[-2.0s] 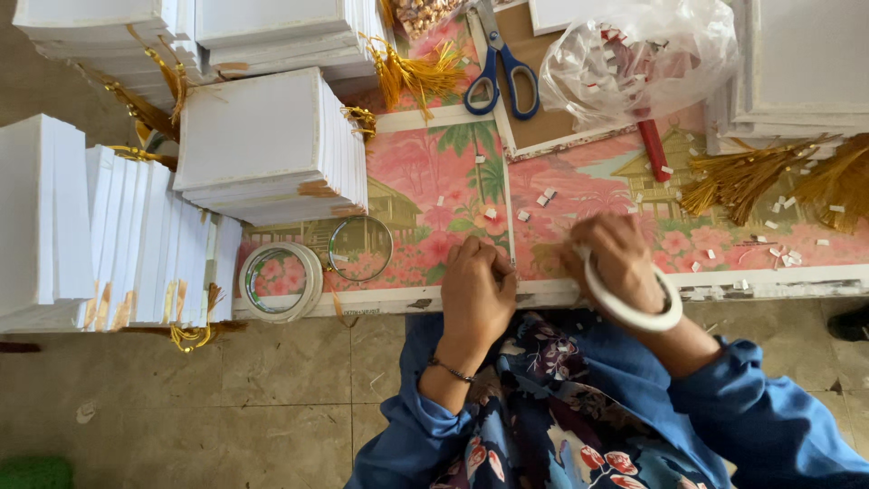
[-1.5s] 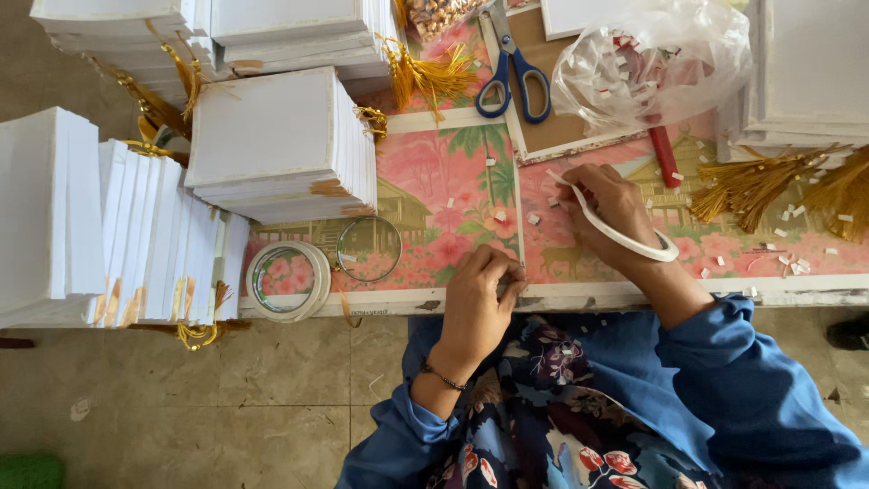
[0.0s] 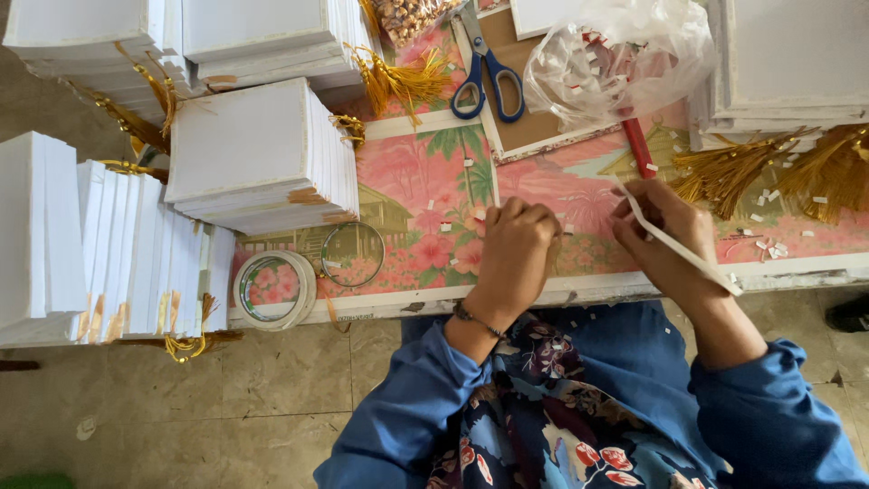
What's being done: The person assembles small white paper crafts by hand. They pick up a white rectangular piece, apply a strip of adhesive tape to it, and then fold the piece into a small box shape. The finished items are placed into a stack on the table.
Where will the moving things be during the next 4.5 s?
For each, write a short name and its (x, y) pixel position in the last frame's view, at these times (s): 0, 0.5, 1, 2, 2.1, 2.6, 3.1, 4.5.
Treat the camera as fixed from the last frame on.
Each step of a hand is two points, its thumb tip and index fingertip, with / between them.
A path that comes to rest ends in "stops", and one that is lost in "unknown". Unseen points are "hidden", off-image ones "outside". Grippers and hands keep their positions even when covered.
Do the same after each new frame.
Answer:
white adhesive tape roll: (683, 246) (678, 296) (652, 323) (668, 314) (662, 313) (629, 306) (625, 299) (621, 337)
left hand: (560, 238)/(559, 240) (537, 254)/(544, 246) (555, 267)/(549, 269) (541, 281)/(533, 277) (530, 280)/(531, 275) (516, 291)/(519, 289) (511, 299)/(521, 291) (529, 281)/(522, 287)
right hand: (619, 225)/(618, 198) (585, 260)/(567, 273) (566, 269)/(550, 258) (581, 277)/(585, 284) (579, 273)/(582, 283) (550, 279)/(559, 282) (548, 278)/(556, 278) (550, 288)/(552, 287)

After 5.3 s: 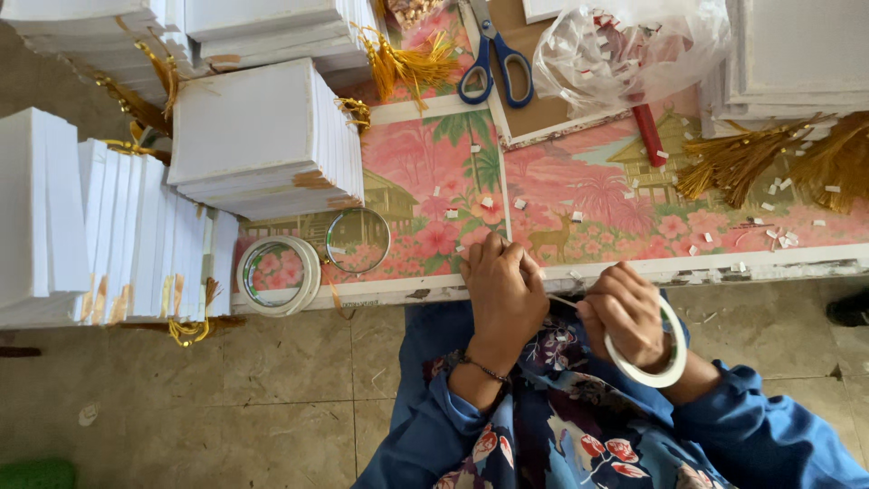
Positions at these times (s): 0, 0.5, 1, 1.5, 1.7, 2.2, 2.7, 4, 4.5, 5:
white adhesive tape roll: (645, 338) (632, 252) (649, 259) (631, 273) (629, 274) (636, 270) (670, 277) (659, 282) (661, 312) (723, 323)
left hand: (529, 271)/(524, 279) (542, 280)/(530, 277) (540, 277)/(531, 280) (528, 266)/(521, 275) (515, 257)/(512, 259) (488, 228)/(498, 223) (518, 250)/(532, 248) (550, 256)/(536, 252) (545, 252)/(534, 252) (554, 251)/(545, 253)
right hand: (579, 301)/(584, 309) (578, 217)/(582, 205) (582, 234)/(590, 223) (568, 247)/(575, 233) (565, 246)/(574, 234) (564, 245)/(574, 232) (587, 240)/(589, 248) (579, 249)/(588, 254) (590, 284)/(583, 280) (626, 285)/(644, 203)

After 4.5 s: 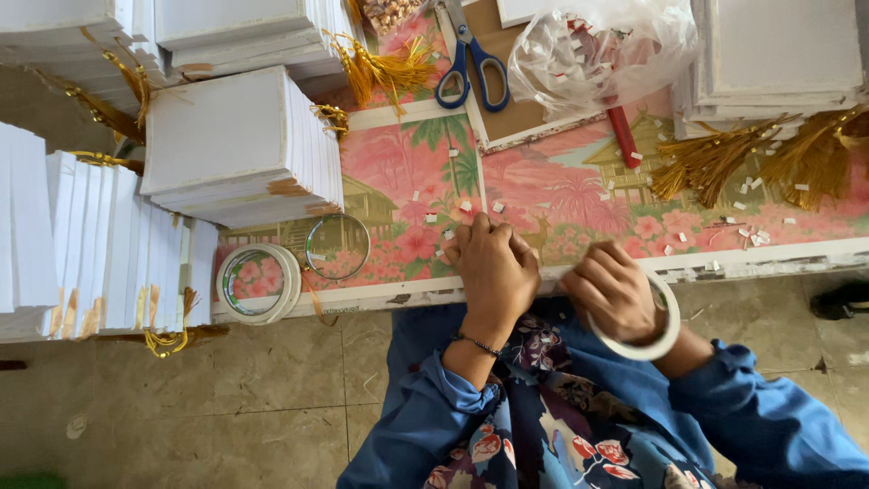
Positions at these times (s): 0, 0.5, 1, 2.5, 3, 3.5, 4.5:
white adhesive tape roll: (633, 314) (691, 324) (722, 237) (623, 192) stops
right hand: (567, 286)/(560, 282) (601, 287)/(617, 205) (658, 208)/(624, 211) unknown

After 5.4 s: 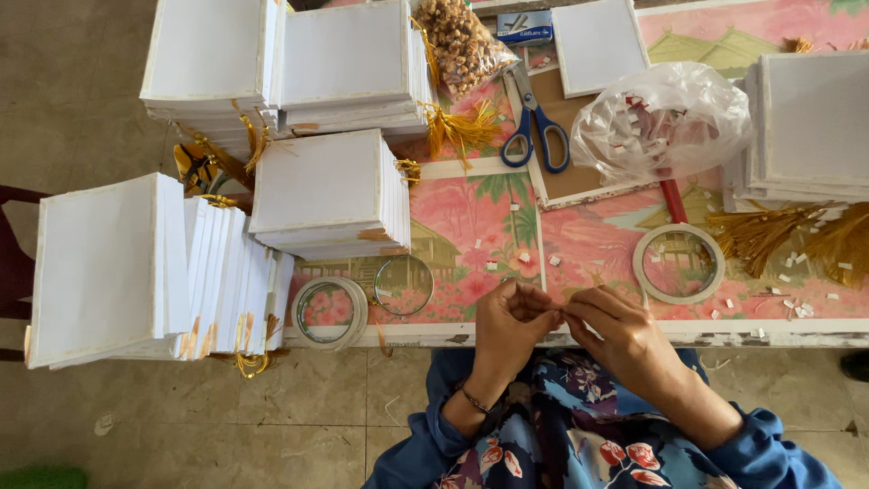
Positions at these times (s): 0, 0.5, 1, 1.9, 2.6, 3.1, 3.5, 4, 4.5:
left hand: (562, 311)/(548, 305) (553, 313)/(527, 305) (550, 313)/(519, 307) (548, 310)/(516, 295) stops

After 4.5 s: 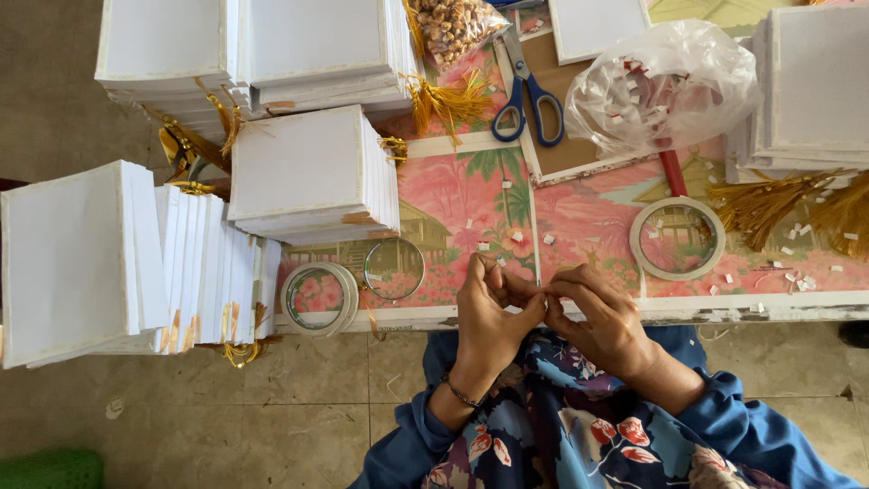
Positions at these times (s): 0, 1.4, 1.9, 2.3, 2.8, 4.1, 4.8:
left hand: (544, 294)/(504, 284) (545, 294)/(507, 272) (546, 298)/(511, 267) (543, 303)/(516, 268) (544, 303)/(518, 272) (547, 292)/(534, 282) (548, 289)/(532, 279)
right hand: (549, 286)/(543, 293) (555, 288)/(553, 296) (553, 288)/(553, 297) (553, 295)/(553, 302) (551, 292)/(555, 297) (553, 285)/(557, 283) (567, 270)/(569, 273)

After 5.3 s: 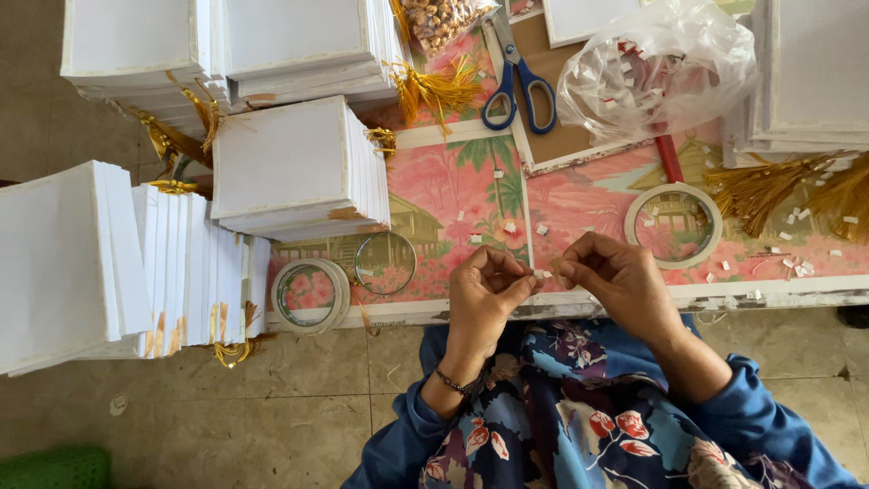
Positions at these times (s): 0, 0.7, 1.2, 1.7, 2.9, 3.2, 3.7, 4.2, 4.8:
white adhesive tape roll: (672, 225) (672, 225) (672, 225) (672, 225) (672, 225) (672, 225) (672, 225) (672, 225) (705, 208)
small piece of tape: (542, 274) (530, 271) (532, 264) (533, 263) (571, 243) (571, 245) hidden hidden hidden
left hand: (535, 278)/(519, 272) (527, 273)/(507, 271) (530, 267)/(514, 265) (529, 264)/(510, 263) (327, 200)/(250, 147) (322, 204)/(261, 147) (306, 203)/(282, 184) (265, 184)/(267, 170) (351, 153)/(309, 108)
right hand: (559, 267)/(561, 269) (650, 221)/(639, 199) (534, 264)/(539, 263) (536, 266)/(541, 263) (572, 248)/(577, 251) (572, 252)/(579, 252) (561, 256)/(568, 257) (599, 262)/(605, 261) (640, 241)/(644, 240)

